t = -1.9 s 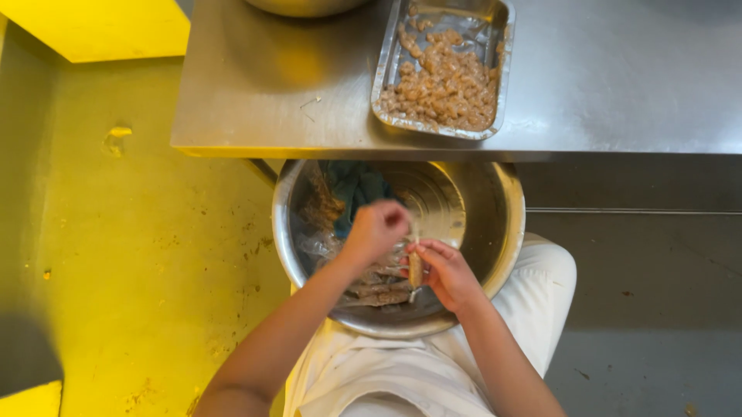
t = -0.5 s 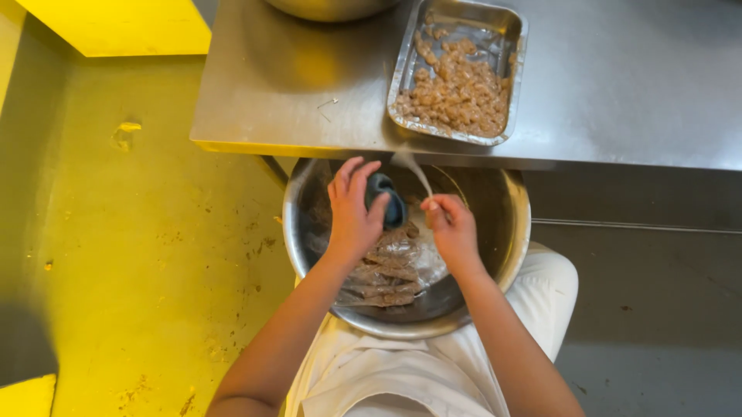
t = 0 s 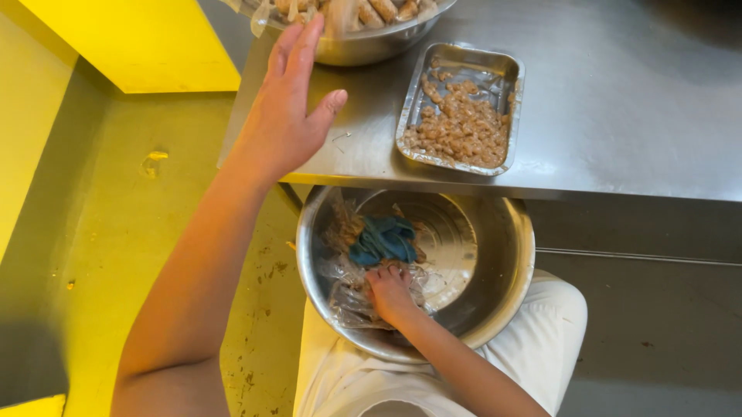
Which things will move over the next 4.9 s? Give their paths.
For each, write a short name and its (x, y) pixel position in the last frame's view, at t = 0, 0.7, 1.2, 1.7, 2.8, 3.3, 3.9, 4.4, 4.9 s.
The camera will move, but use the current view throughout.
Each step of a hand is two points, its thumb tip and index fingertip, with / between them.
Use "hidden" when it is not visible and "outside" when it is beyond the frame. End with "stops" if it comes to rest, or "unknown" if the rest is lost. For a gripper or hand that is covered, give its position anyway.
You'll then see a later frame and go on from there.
small sausage in clear casing: hidden (415, 278) (432, 283) (467, 273) (441, 271) (441, 272) (441, 285) (430, 301) (425, 303)
left hand: (350, 107)/(332, 39) (411, 211)/(416, 221) (418, 253)/(440, 231) (462, 275)/(458, 264) (429, 252)/(432, 237) (429, 262)/(432, 270) (443, 285)/(443, 272) (429, 289)/(428, 283) (430, 285)/(431, 278)
right hand: (371, 290)/(370, 280) (423, 254)/(417, 262) (429, 264)/(421, 274) (472, 274)/(467, 278) (445, 270)/(447, 270) (437, 277)/(438, 274) (447, 284)/(446, 281) (436, 287)/(442, 281) (433, 289)/(427, 288)

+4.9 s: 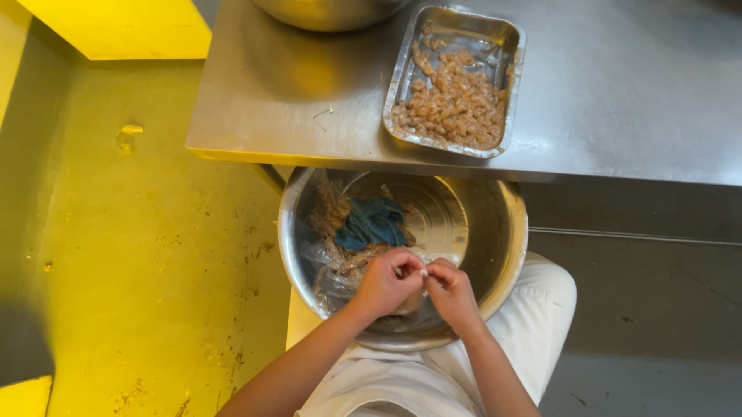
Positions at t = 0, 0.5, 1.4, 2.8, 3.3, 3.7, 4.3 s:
small sausage in clear casing: (416, 294) (430, 265) (388, 204) hidden hidden hidden hidden
small sausage in clear casing: hidden hidden hidden (437, 250) (428, 272) (413, 287) (426, 276)
blue cloth: (371, 222) (395, 232) stops
left hand: (422, 275)/(423, 268) (396, 231)/(393, 218) (389, 208)/(397, 195) (435, 251)/(430, 252) (438, 222)/(445, 237) (395, 193)/(405, 217) (400, 227)/(394, 206)
right hand: (424, 279)/(419, 278) (430, 247)/(423, 245) (421, 256)/(426, 245) (462, 246)/(451, 235) (434, 254)/(420, 255) (424, 266)/(412, 270) (427, 261)/(417, 269)

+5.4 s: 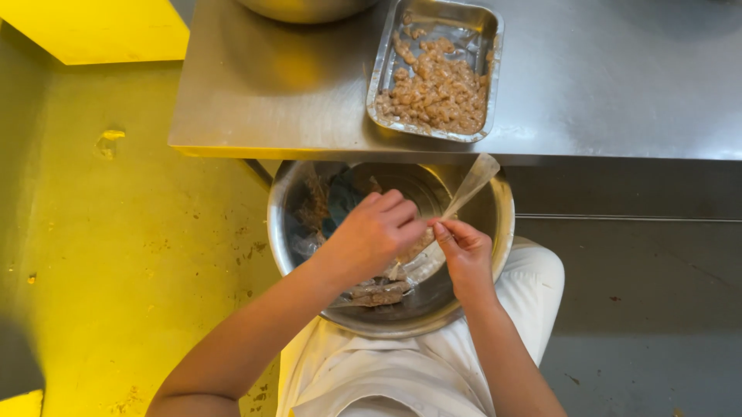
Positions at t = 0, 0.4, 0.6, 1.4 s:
small sausage in clear casing: (419, 243) (420, 250) (440, 255) (412, 277)
short thin white string: hidden hidden (322, 112) (416, 257)
left hand: (418, 232)/(412, 233) (379, 179)/(381, 187) (324, 115)/(328, 106) (415, 256)/(418, 249)
right hand: (434, 224)/(431, 219) (440, 232)/(432, 235) (441, 244)/(435, 252) (418, 263)/(417, 262)

